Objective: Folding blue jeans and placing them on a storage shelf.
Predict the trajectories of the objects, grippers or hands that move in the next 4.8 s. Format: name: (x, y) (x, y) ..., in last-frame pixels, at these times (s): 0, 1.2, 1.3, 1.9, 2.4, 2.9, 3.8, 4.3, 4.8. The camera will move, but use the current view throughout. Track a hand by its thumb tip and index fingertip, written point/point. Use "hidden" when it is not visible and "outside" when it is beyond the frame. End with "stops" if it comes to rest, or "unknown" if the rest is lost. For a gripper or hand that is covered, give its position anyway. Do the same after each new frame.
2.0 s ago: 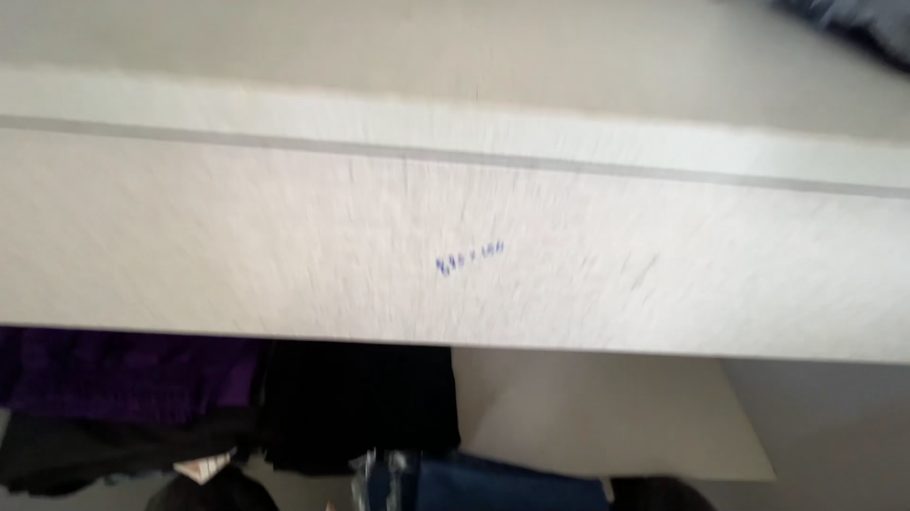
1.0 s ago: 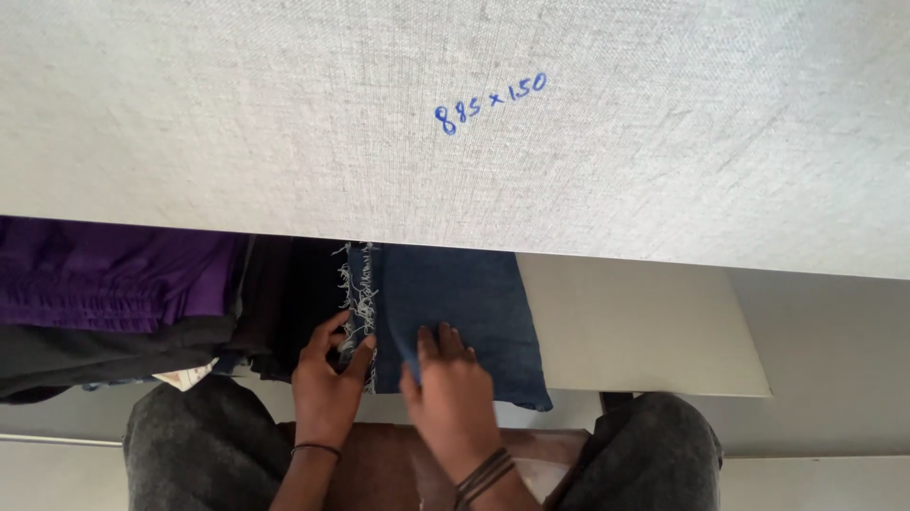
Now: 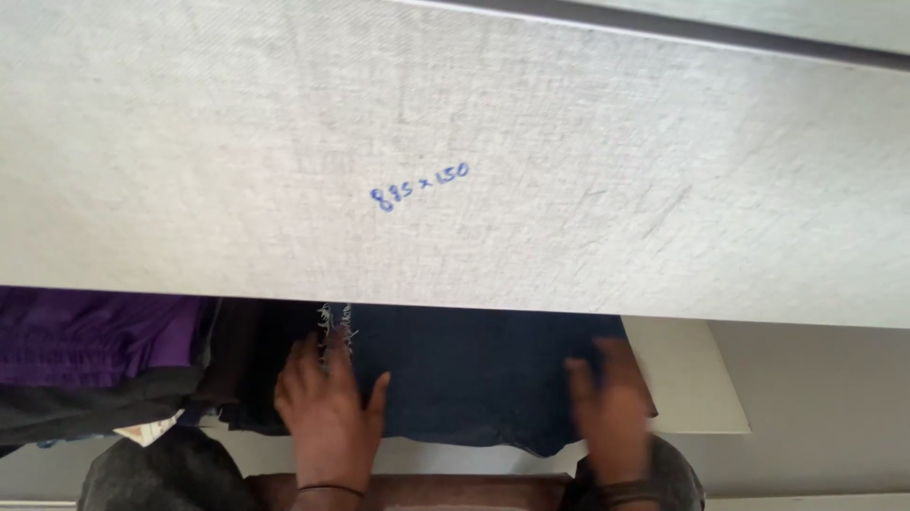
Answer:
blue jeans: (476, 376) (488, 371) (489, 376) (481, 385) (498, 384) (368, 378) (393, 354) (391, 367) (388, 365)
left hand: (391, 377)/(345, 325) (370, 358)/(325, 370) (367, 357)/(333, 368) (369, 344)/(336, 347) (299, 325)/(279, 288) (286, 349)/(272, 313) (407, 343)/(399, 302) (408, 349)/(397, 306) (418, 349)/(405, 306)
right hand: (571, 363)/(600, 344) (392, 447)/(427, 365) (368, 459)/(413, 363) (602, 331)/(601, 356) (838, 309)/(840, 288) (692, 366)/(686, 368) (514, 319)/(541, 291) (620, 320)/(658, 307) (460, 338)/(482, 304)

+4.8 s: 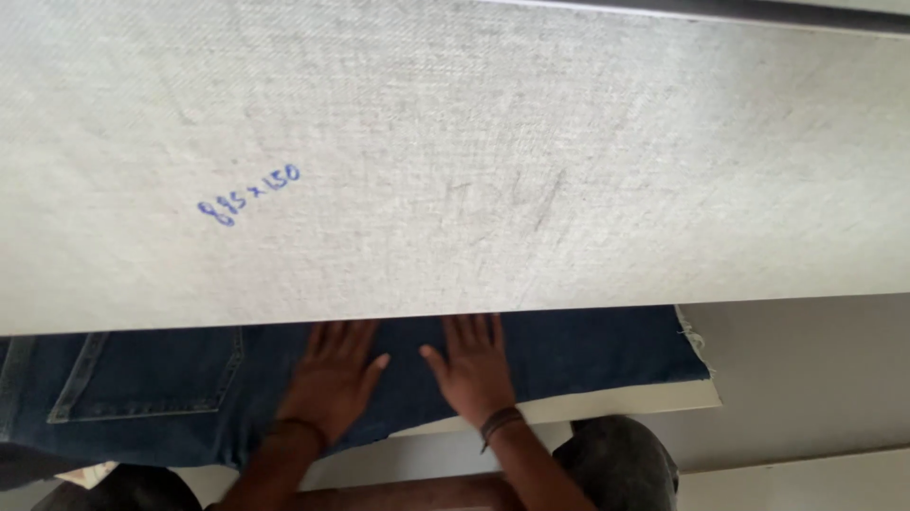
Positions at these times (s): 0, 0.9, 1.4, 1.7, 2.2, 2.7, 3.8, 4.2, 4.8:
left hand: (383, 362)/(369, 318) (364, 357)/(347, 315) (353, 359)/(332, 325) (352, 361)/(329, 330) (352, 360)/(332, 334) (378, 355)/(348, 328) (365, 354)/(323, 331) (422, 357)/(393, 319) (462, 363)/(432, 316)
right hand: (426, 347)/(449, 309) (421, 338)/(442, 308) (553, 310)/(575, 291) (426, 345)/(463, 308) (533, 324)/(544, 315) (523, 346)/(568, 315) (590, 329)/(607, 309) (503, 320)/(511, 305) (552, 311)/(578, 298)

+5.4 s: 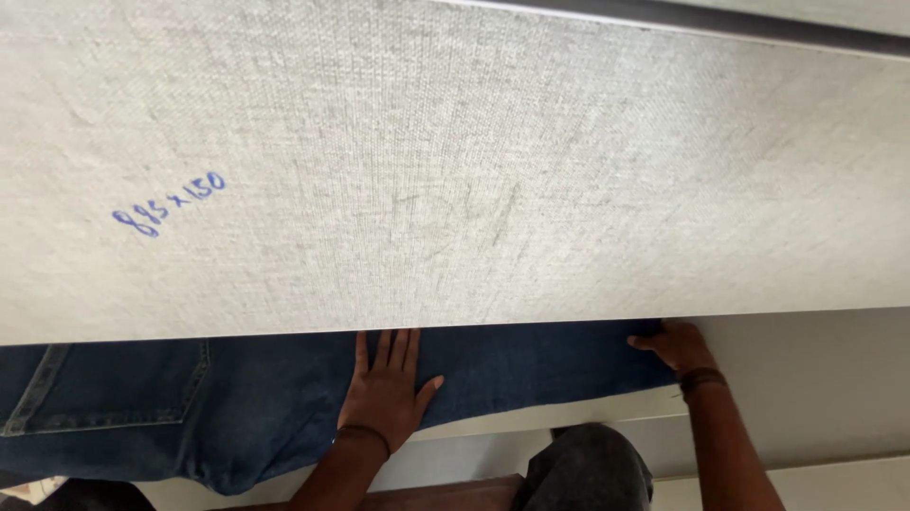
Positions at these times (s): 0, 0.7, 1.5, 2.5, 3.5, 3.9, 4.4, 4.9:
blue jeans: (327, 397) (258, 396) (256, 397) (253, 396) (255, 407) (352, 401) (417, 401) (338, 402)
left hand: (443, 379)/(412, 329) (366, 341)/(386, 333) (383, 348)/(364, 327) (374, 360)/(354, 328) (398, 377)/(373, 328) (442, 393)/(416, 341) (441, 379)/(425, 347) (270, 348)/(265, 331)
right hand: (628, 340)/(655, 324) (385, 356)/(422, 346) (505, 419)/(544, 379) (447, 360)/(491, 322) (483, 361)/(534, 356) (634, 332)/(641, 323) (573, 337)/(589, 335) (356, 366)/(381, 347)

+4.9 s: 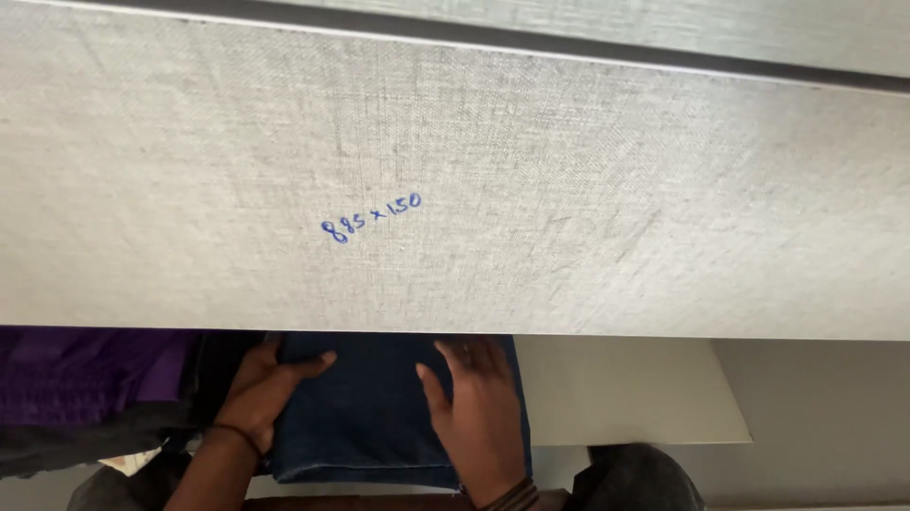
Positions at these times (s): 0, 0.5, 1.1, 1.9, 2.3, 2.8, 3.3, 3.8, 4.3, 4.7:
blue jeans: (391, 405) (372, 401) (379, 405) (377, 393) (373, 386) (376, 397) (374, 389) (457, 412) (466, 394) (465, 393)
left hand: (327, 352)/(318, 336) (369, 358)/(361, 330) (374, 348)/(311, 315) (378, 354)/(332, 308) (367, 370)/(337, 321) (295, 371)/(245, 371) (282, 345)/(275, 355) (261, 361)/(284, 364) (355, 386)/(316, 360) (409, 368)/(376, 390)
right hand: (414, 369)/(433, 353) (379, 387)/(400, 344) (436, 358)/(476, 339) (415, 344)/(454, 316) (413, 381)/(431, 336) (436, 496)/(451, 393) (500, 435)/(487, 381) (582, 314)/(606, 279) (482, 379)/(511, 347) (411, 469)/(465, 356)

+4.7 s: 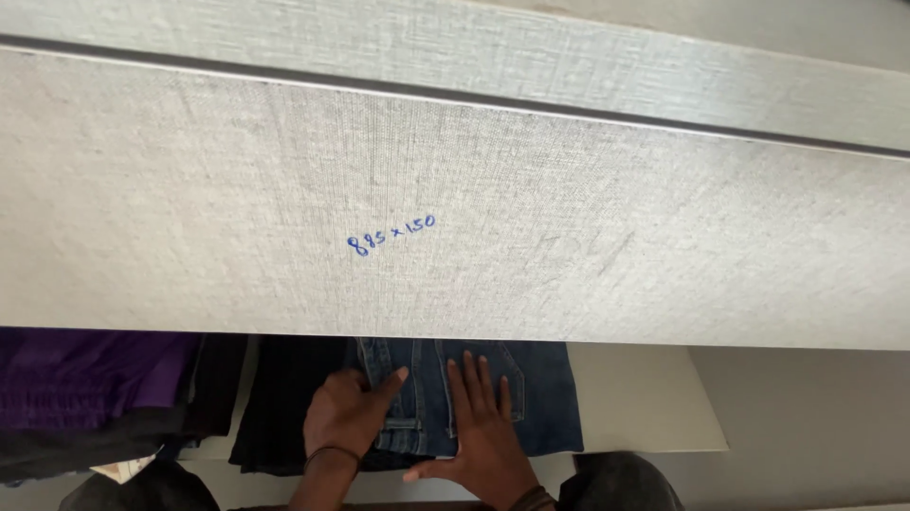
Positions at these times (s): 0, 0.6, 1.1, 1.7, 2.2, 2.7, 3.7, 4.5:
blue jeans: (458, 397) (453, 391) (430, 408) (421, 412) stops
left hand: (404, 373)/(372, 396) (389, 354)/(344, 359) (344, 405)/(311, 405) (408, 392)/(387, 342) stops
right hand: (406, 469)/(457, 363) (421, 444)/(450, 366) (442, 479)/(458, 398) (445, 379)/(472, 344) (415, 387)/(431, 342) (433, 350)/(462, 328) (410, 406)/(445, 354) (511, 376)/(554, 355)

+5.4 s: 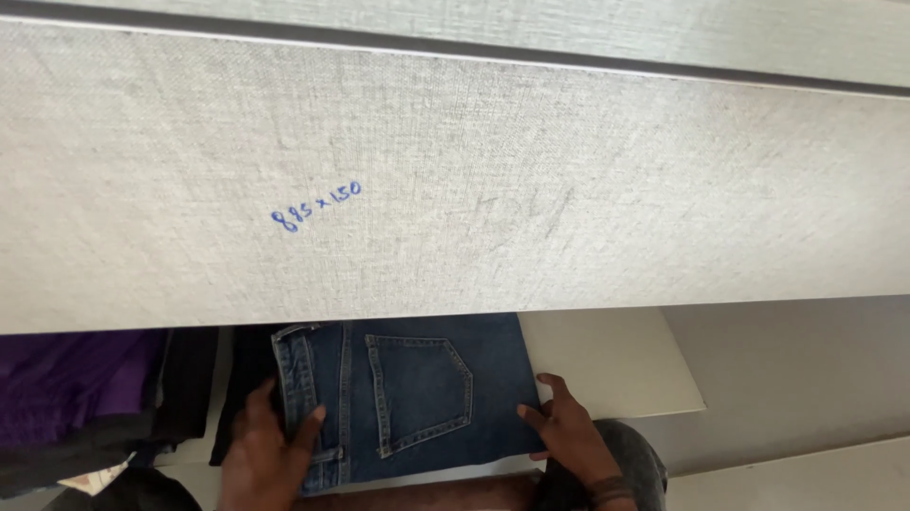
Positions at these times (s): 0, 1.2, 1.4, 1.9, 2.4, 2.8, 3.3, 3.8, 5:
blue jeans: (409, 397) (420, 399) (447, 399) (439, 390) (414, 398) (414, 392) (425, 384) (424, 385) (422, 404)
left hand: (319, 412)/(267, 392) (282, 381)/(286, 361) (269, 415)/(291, 362) (313, 385)/(282, 348) (367, 345)/(349, 339) (409, 369)/(368, 326) (403, 360)/(360, 313) (413, 359)/(362, 318) (379, 305)/(354, 275)
right hand: (516, 409)/(537, 381) (587, 406)/(570, 373) (601, 417)/(601, 369) (591, 354)/(594, 340) (461, 328)/(468, 317) (431, 355)/(454, 323) (410, 351)/(432, 312) (451, 327)/(480, 304) (507, 432)/(523, 456)

